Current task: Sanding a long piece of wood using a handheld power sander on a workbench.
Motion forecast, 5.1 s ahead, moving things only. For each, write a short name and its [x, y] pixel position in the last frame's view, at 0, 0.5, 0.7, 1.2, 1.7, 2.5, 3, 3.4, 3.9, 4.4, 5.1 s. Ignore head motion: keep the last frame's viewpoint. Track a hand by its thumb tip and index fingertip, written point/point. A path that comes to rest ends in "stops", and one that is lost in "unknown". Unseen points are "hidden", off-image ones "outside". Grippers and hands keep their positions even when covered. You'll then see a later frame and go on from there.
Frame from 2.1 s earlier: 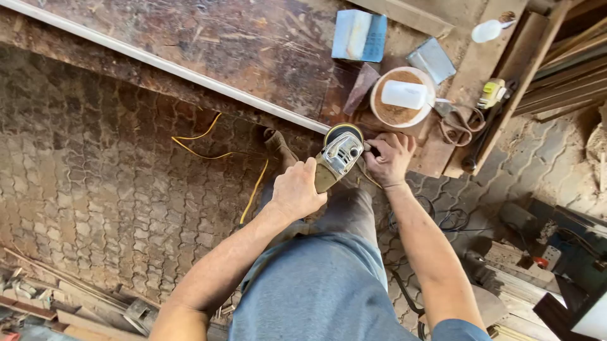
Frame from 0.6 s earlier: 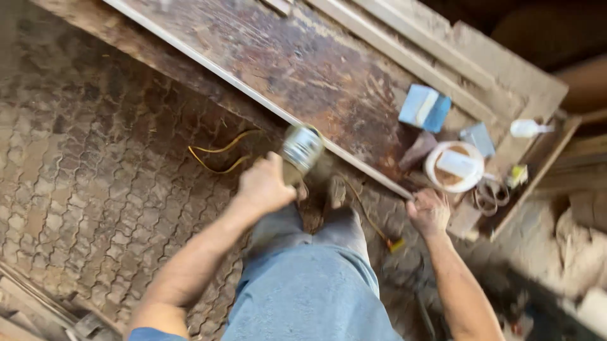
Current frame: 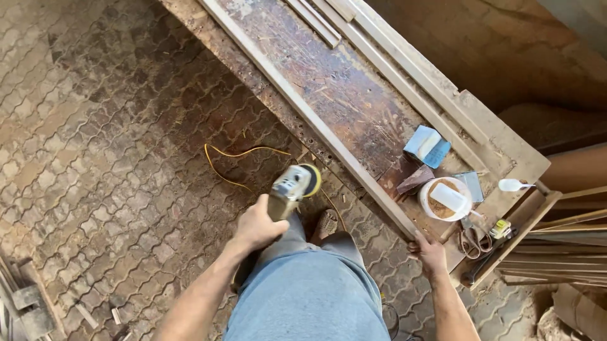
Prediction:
handheld power sander with yellow disc: [283, 201] [203, 223] [192, 200] [125, 134] [114, 118] outside outside outside outside outside outside
long pale wooden strip: [275, 78] [285, 74] [285, 74] [285, 74] [285, 74] [278, 95] [267, 69] [258, 71] stops
left hand: [283, 226]/[273, 204] [216, 239]/[200, 228] [205, 213]/[185, 199] [141, 153]/[124, 139] [130, 122]/[117, 122] outside outside outside outside outside outside
right hand: [416, 231]/[411, 239] [318, 242]/[318, 241] [209, 218]/[208, 201] [110, 145]/[123, 133] [177, 35]/[177, 10] [226, 32]/[238, 25] outside outside outside outside outside

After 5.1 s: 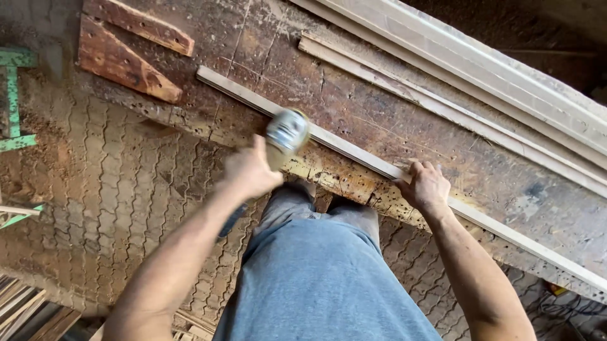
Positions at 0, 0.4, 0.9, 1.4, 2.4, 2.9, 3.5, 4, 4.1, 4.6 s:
handheld power sander with yellow disc: [279, 148] [324, 163] [191, 106] [258, 141] [275, 139] [212, 112] [352, 186] [232, 187] [211, 174] [174, 109]
long pale wooden strip: [465, 210] [465, 210] [464, 210] [464, 210] [465, 209] [463, 213] [474, 213] [414, 191] [382, 171] [400, 178]
left hand: [272, 179]/[254, 133] [306, 187]/[305, 149] [200, 136]/[175, 108] [262, 170]/[235, 131] [274, 166]/[253, 126] [219, 144]/[187, 108] [343, 214]/[331, 176] [243, 213]/[225, 194] [223, 200]/[204, 181] [192, 133]/[162, 114]
right hand: [393, 183]/[412, 167] [393, 183]/[412, 171] [393, 184]/[412, 173] [396, 182]/[414, 167] [395, 182]/[412, 170] [395, 187]/[412, 174] [409, 189]/[425, 178] [372, 178]/[383, 166] [353, 171]/[366, 157] [462, 221]/[479, 211]

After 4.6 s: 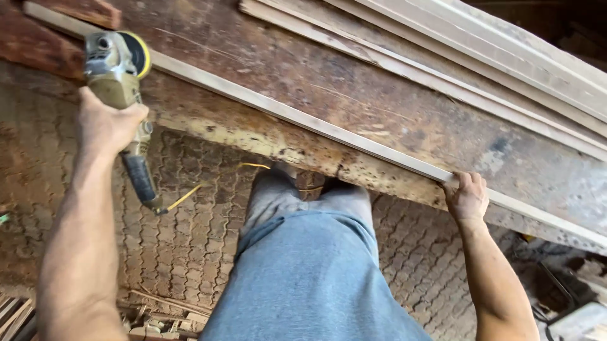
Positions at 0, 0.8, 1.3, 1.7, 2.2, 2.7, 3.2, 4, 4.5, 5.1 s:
handheld power sander with yellow disc: [114, 85] [413, 182] [297, 141] [174, 92] [294, 137] [429, 188] [297, 140] [261, 123] [400, 182] [422, 193]
long pale wooden strip: [375, 149] [382, 144] [374, 144] [370, 144] [380, 145] [389, 144] [378, 144] [383, 143] [409, 156] [395, 152]
left hand: [140, 112]/[101, 92] [402, 207]/[395, 173] [296, 167]/[271, 133] [192, 126]/[144, 91] [301, 168]/[269, 132] [418, 212]/[408, 179] [302, 169]/[271, 134] [272, 151]/[234, 115] [402, 207]/[379, 178] [425, 221]/[403, 191]
right hand: [435, 185]/[451, 172] [442, 183]/[456, 176] [442, 185]/[456, 177] [444, 189]/[459, 181] [441, 184]/[456, 176] [443, 181]/[459, 174] [443, 185]/[457, 178] [443, 180]/[460, 173] [452, 189]/[466, 183] [515, 230]/[528, 224]

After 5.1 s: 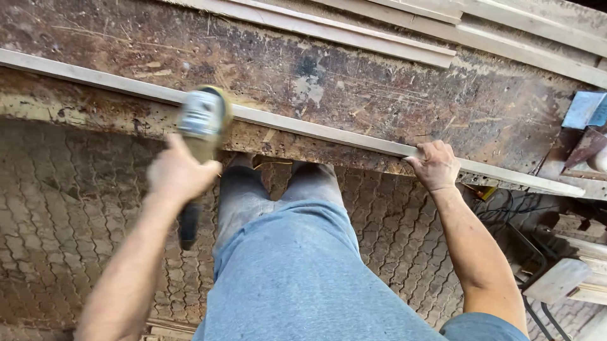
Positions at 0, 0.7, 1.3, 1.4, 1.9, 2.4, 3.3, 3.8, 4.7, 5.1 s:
handheld power sander with yellow disc: [199, 138] [266, 146] [53, 123] [69, 124] [227, 156] [366, 186] [246, 157] [413, 192] [251, 151] [313, 161]
long pale wooden strip: [228, 109] [223, 113] [235, 114] [233, 114] [228, 112] [225, 115] [255, 117] [292, 122] [245, 111] [265, 108]
left hand: [210, 169]/[176, 142] [262, 171]/[243, 144] [83, 143]/[39, 131] [98, 148]/[47, 133] [240, 179]/[196, 152] [363, 215]/[344, 187] [268, 186]/[223, 163] [417, 217]/[392, 191] [271, 176]/[222, 152] [328, 191]/[291, 167]
right hand: [406, 161]/[418, 149] [410, 157]/[421, 146] [421, 162]/[432, 148] [421, 163]/[433, 150] [407, 163]/[424, 151] [401, 169]/[418, 160] [461, 184]/[475, 175] [453, 184]/[468, 175] [457, 182]/[470, 172] [460, 179]/[476, 170]

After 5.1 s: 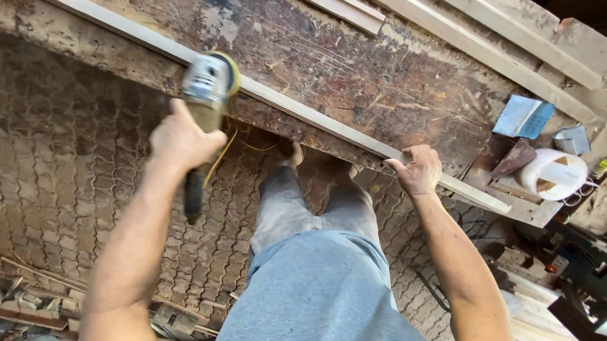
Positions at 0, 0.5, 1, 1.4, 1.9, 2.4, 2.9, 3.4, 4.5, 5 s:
handheld power sander with yellow disc: [204, 106] [335, 171] [285, 165] [391, 229] [397, 232] [458, 264] [503, 289] [458, 270] [505, 283] [423, 259]
long pale wooden strip: [180, 53] [205, 72] [314, 131] [319, 150] [348, 163] [377, 182] [409, 202] [374, 185] [363, 185] [323, 166]
left hand: [215, 140]/[183, 110] [337, 197]/[312, 170] [299, 189]/[261, 173] [399, 253]/[371, 229] [406, 256]/[379, 236] [459, 286]/[441, 263] [499, 310]/[489, 286] [460, 292]/[443, 270] [498, 306]/[488, 281] [426, 283]/[405, 260]
right hand: [388, 162]/[405, 154] [384, 166]/[398, 152] [502, 236]/[502, 235] [490, 238]/[514, 242] [490, 245]/[485, 243] [487, 243]/[482, 243] [512, 252]/[492, 256] [495, 253]/[487, 251] [514, 245]/[490, 243] [500, 253]/[496, 253]

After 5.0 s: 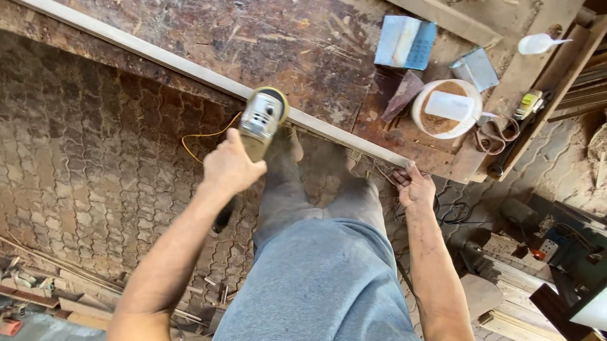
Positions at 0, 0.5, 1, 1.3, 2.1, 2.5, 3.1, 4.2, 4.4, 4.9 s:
handheld power sander with yellow disc: [255, 137] [171, 96] [342, 171] [324, 169] [263, 208] [221, 195] [235, 107] [295, 141] [214, 103] [248, 108]
long pale wooden strip: [175, 63] [210, 75] [181, 59] [174, 61] [194, 39] [233, 47] [278, 63] [261, 73] [257, 70] [239, 56]
left hand: [261, 164]/[233, 138] [188, 125]/[148, 98] [336, 194]/[320, 173] [342, 195]/[313, 175] [285, 218]/[267, 216] [239, 209]/[221, 202] [249, 125]/[221, 113] [300, 165]/[275, 142] [225, 127]/[194, 107] [253, 134]/[227, 111]
right hand: [410, 163]/[410, 166] [403, 163]/[401, 163] [409, 154]/[413, 159] [399, 138]/[408, 110] [401, 101]/[402, 96] [400, 113]/[398, 99] [412, 133]/[407, 125] [431, 151]/[431, 149] [428, 148]/[426, 142] [417, 140]/[423, 137]

